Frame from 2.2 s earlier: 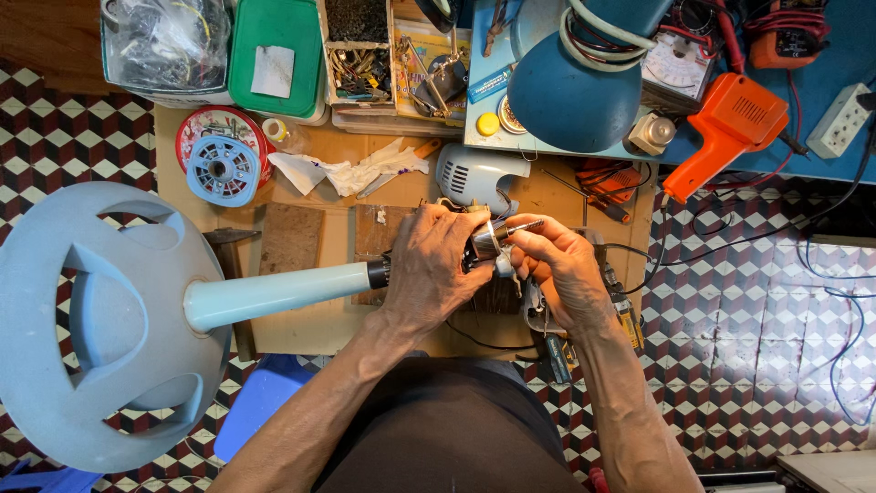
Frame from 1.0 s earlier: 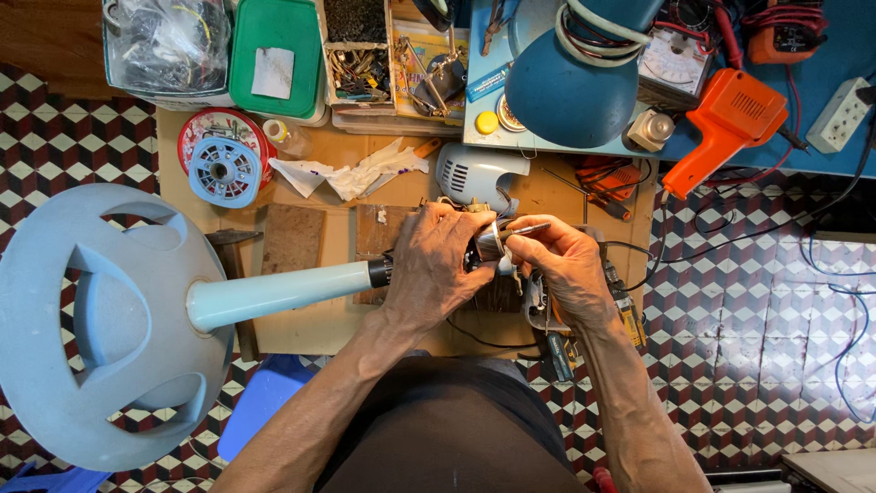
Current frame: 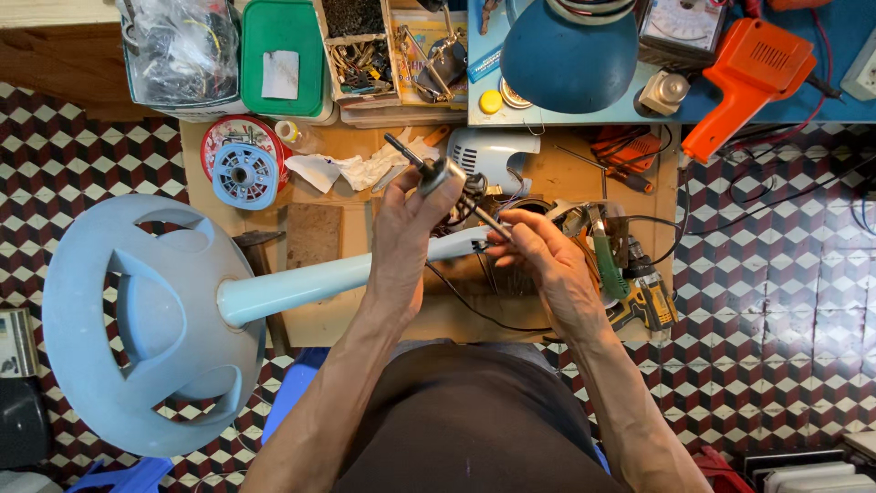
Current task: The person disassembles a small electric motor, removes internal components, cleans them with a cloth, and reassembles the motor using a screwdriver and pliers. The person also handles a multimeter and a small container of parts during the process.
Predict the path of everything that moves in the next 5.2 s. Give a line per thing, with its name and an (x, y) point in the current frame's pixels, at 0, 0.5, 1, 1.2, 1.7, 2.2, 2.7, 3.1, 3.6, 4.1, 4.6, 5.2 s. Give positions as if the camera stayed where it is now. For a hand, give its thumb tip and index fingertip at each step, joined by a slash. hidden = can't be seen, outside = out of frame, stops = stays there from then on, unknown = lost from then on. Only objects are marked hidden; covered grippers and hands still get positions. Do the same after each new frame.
metal motor rotor with shaft: (443, 181) (513, 163) (608, 213) (600, 211) (566, 200) (550, 180) (536, 177) (500, 150) (469, 141) (465, 148) (457, 163) (449, 174)
motor stator with copper windings: hidden hidden (466, 206) (461, 205) (453, 199) (430, 182) (446, 177) (443, 166) (449, 170) (457, 169) (447, 171) (438, 180)
left hand: (450, 189)/(437, 174) (469, 198)/(464, 182) (484, 226)/(427, 183) (485, 225)/(429, 188) (470, 219)/(426, 180) (436, 186)/(393, 158) (428, 169)/(421, 156) (414, 149)/(429, 155) (426, 150)/(436, 152) (426, 153)/(433, 151) (429, 159)/(424, 150) (427, 165)/(415, 154)
right hand: (521, 232)/(503, 220) (619, 201)/(596, 193) (705, 253)/(680, 245) (700, 253)/(677, 245) (662, 232)/(641, 227) (634, 205)/(617, 204) (620, 192)/(603, 195) (550, 156)/(544, 159) (492, 133)/(495, 136) (491, 143)/(493, 143) (506, 162)/(500, 159) (496, 182)/(491, 173)

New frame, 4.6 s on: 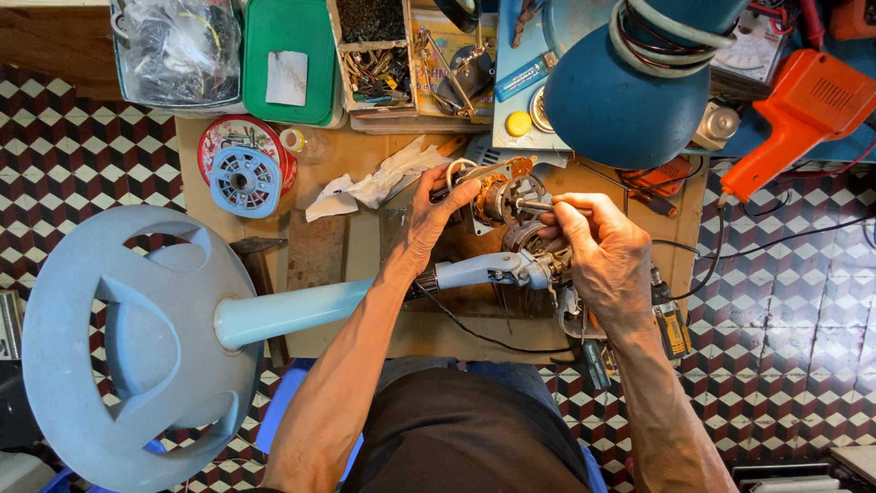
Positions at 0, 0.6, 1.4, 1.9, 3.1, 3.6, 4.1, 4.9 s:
metal motor rotor with shaft: (504, 201) (492, 209) (473, 200) (480, 197) (472, 204) (481, 212) stops
motor stator with copper windings: (486, 197) (475, 205) (472, 202) (470, 202) (470, 203) (479, 212) stops
left hand: (469, 188)/(459, 165) (465, 194)/(448, 169) (444, 179)/(457, 173) (445, 178)/(458, 169) (445, 175)/(468, 180) (456, 186)/(471, 186) (452, 181)/(473, 181) (458, 179)/(476, 179)
right hand: (563, 208)/(554, 200) (547, 225)/(541, 212) (499, 208)/(504, 184) (503, 211)/(508, 197) (544, 224)/(550, 194) (507, 325)/(522, 316) (520, 325)/(525, 309) (599, 272)/(601, 270)

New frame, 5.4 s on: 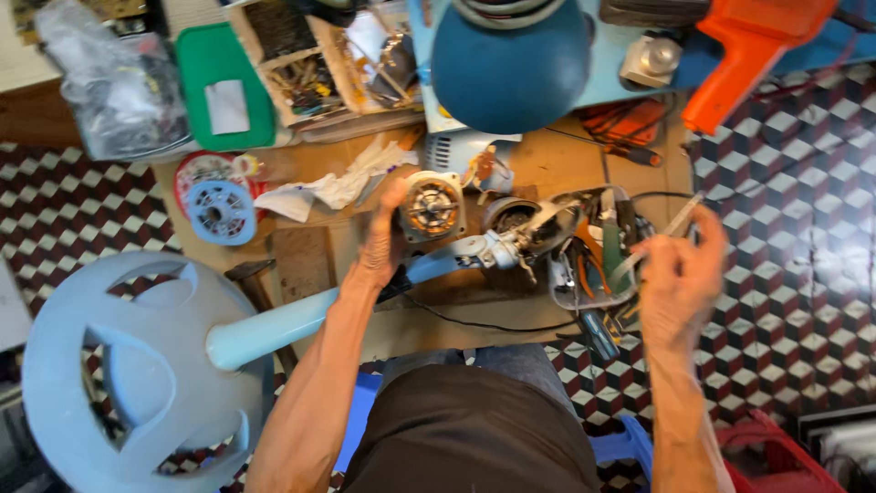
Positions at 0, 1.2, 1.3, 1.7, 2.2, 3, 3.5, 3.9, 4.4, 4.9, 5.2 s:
metal motor rotor with shaft: (433, 208) (446, 207) stops
thin white strip of wire: (662, 237) (513, 161) (513, 160) (502, 160) (492, 167) (490, 169) (495, 175) stops
left hand: (396, 185)/(429, 178) (409, 181)/(422, 174) (408, 181)/(425, 174) (411, 181)/(428, 180) (419, 184)/(432, 184) (424, 182)/(435, 189) stops
right hand: (660, 242)/(691, 215) (477, 169)/(478, 160) (477, 170)/(481, 159) (465, 176)/(467, 166) (461, 182)/(459, 176) (457, 184)/(455, 172) (460, 185)/(456, 175) (462, 184)/(456, 174) (460, 184)/(456, 173) (464, 183)/(458, 172) (468, 185)/(460, 172)

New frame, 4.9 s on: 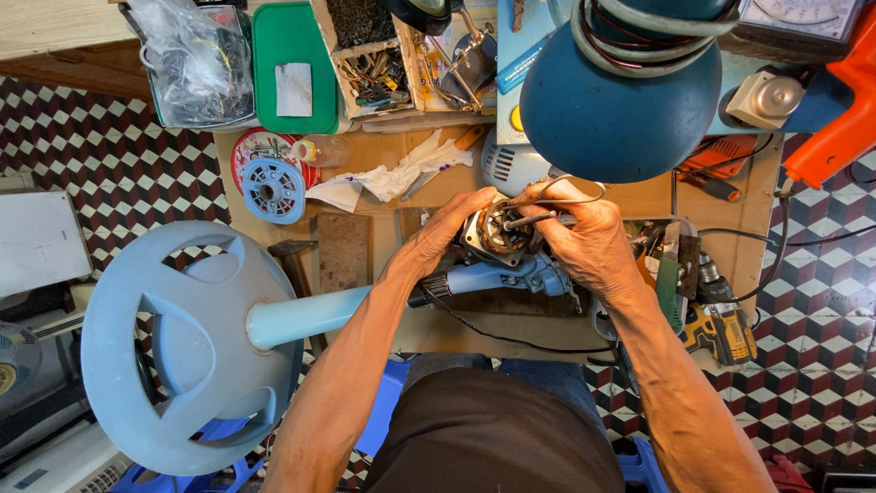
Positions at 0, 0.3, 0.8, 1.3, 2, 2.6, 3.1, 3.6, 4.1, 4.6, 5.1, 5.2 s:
metal motor rotor with shaft: (504, 226) (503, 226) (503, 226) (482, 227) (479, 233) (458, 244) (551, 254) (576, 252) (578, 248) (589, 271) (574, 283) (574, 285)
motor stator with copper windings: (497, 230) (496, 229) (496, 229) (471, 222) (458, 227) (449, 228) (461, 232) (482, 231) (482, 229) (465, 237) stops
thin white strip of wire: (564, 201) (565, 203) (560, 197) (687, 262) hidden hidden hidden hidden hidden hidden hidden hidden
left hand: (483, 194)/(491, 204) (482, 192)/(491, 206) (482, 194)/(491, 201) (457, 204)/(454, 183) (461, 218)/(435, 180) (444, 221)/(431, 183) (469, 228)/(446, 185) (504, 242)/(464, 193) (508, 244)/(461, 192) (475, 218)/(449, 186) (525, 289)/(545, 269) (524, 291)/(545, 272)
right hand: (529, 209)/(524, 196) (532, 211)/(526, 196) (527, 205)/(524, 197) (653, 297)/(644, 289) (571, 303)/(579, 297) (501, 264)/(515, 262) (629, 308)/(621, 293) (655, 317)/(649, 298) (656, 316)/(641, 302) (672, 340)/(643, 329) (666, 345)/(644, 332) (667, 347)/(645, 333)

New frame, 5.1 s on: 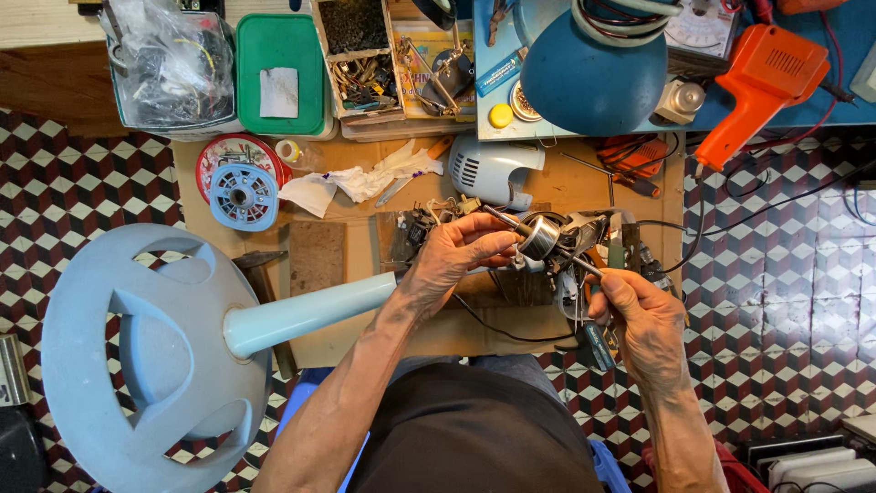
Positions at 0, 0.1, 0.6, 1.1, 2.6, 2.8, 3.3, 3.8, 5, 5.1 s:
metal motor rotor with shaft: (539, 238) (539, 240) (535, 245) (532, 244) (511, 306) (530, 310) (522, 302) (502, 296) (519, 296) (518, 293)
left hand: (506, 237)/(516, 227) (505, 240)/(516, 229) (502, 238)/(512, 230) (495, 235)/(510, 228) (481, 302)/(486, 291) (493, 306)/(494, 295) (475, 307)/(482, 283) (460, 318)/(468, 277) (469, 287)/(486, 273) (468, 284)/(480, 271)
right hand: (614, 283)/(595, 278) (615, 284)/(596, 279) (613, 287)/(597, 283) (612, 285)/(594, 280) (590, 336)/(569, 332) (614, 337)/(589, 334) (616, 324)/(592, 328) (598, 320)/(572, 325) (606, 326)/(578, 328) (608, 324)/(582, 326)

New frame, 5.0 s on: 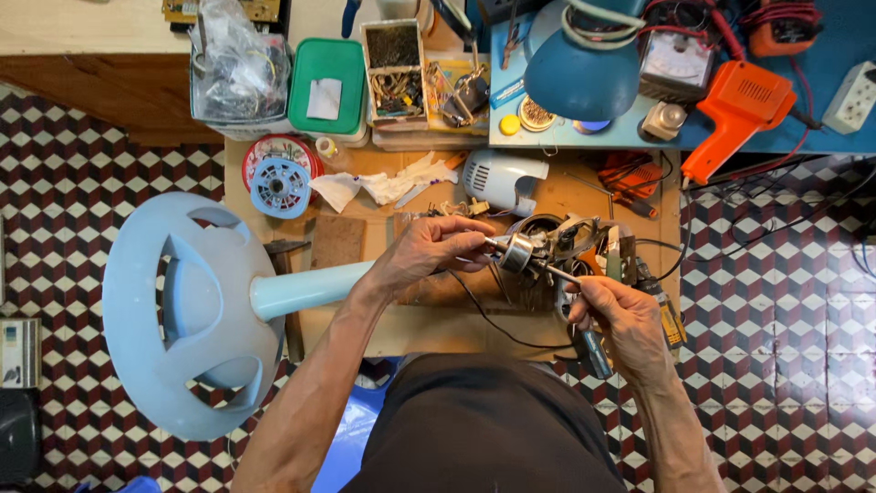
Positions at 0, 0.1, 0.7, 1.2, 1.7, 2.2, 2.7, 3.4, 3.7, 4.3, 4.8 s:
metal motor rotor with shaft: (517, 255) (518, 255) (550, 243) (597, 261) (585, 242) (570, 246) (568, 253) (598, 263) (603, 265) (598, 263) (592, 262)
left hand: (475, 237)/(491, 233) (474, 238)/(486, 235) (490, 149)/(488, 131) (523, 117)/(517, 106) (521, 174)/(530, 157) (545, 230)/(554, 224) (530, 222)/(533, 217) (529, 110)/(526, 102) (530, 115)/(526, 108) (530, 123)/(527, 101) (524, 122)/(530, 99)
right hand: (593, 287)/(570, 291) (596, 286)/(573, 291) (619, 283)/(598, 285) (663, 317)/(640, 312) (657, 294)/(630, 293) (643, 293)/(619, 293) (645, 295)/(619, 296) (669, 314)/(644, 312) (670, 317)/(644, 313) (667, 315)/(640, 318) (661, 315)/(634, 318)

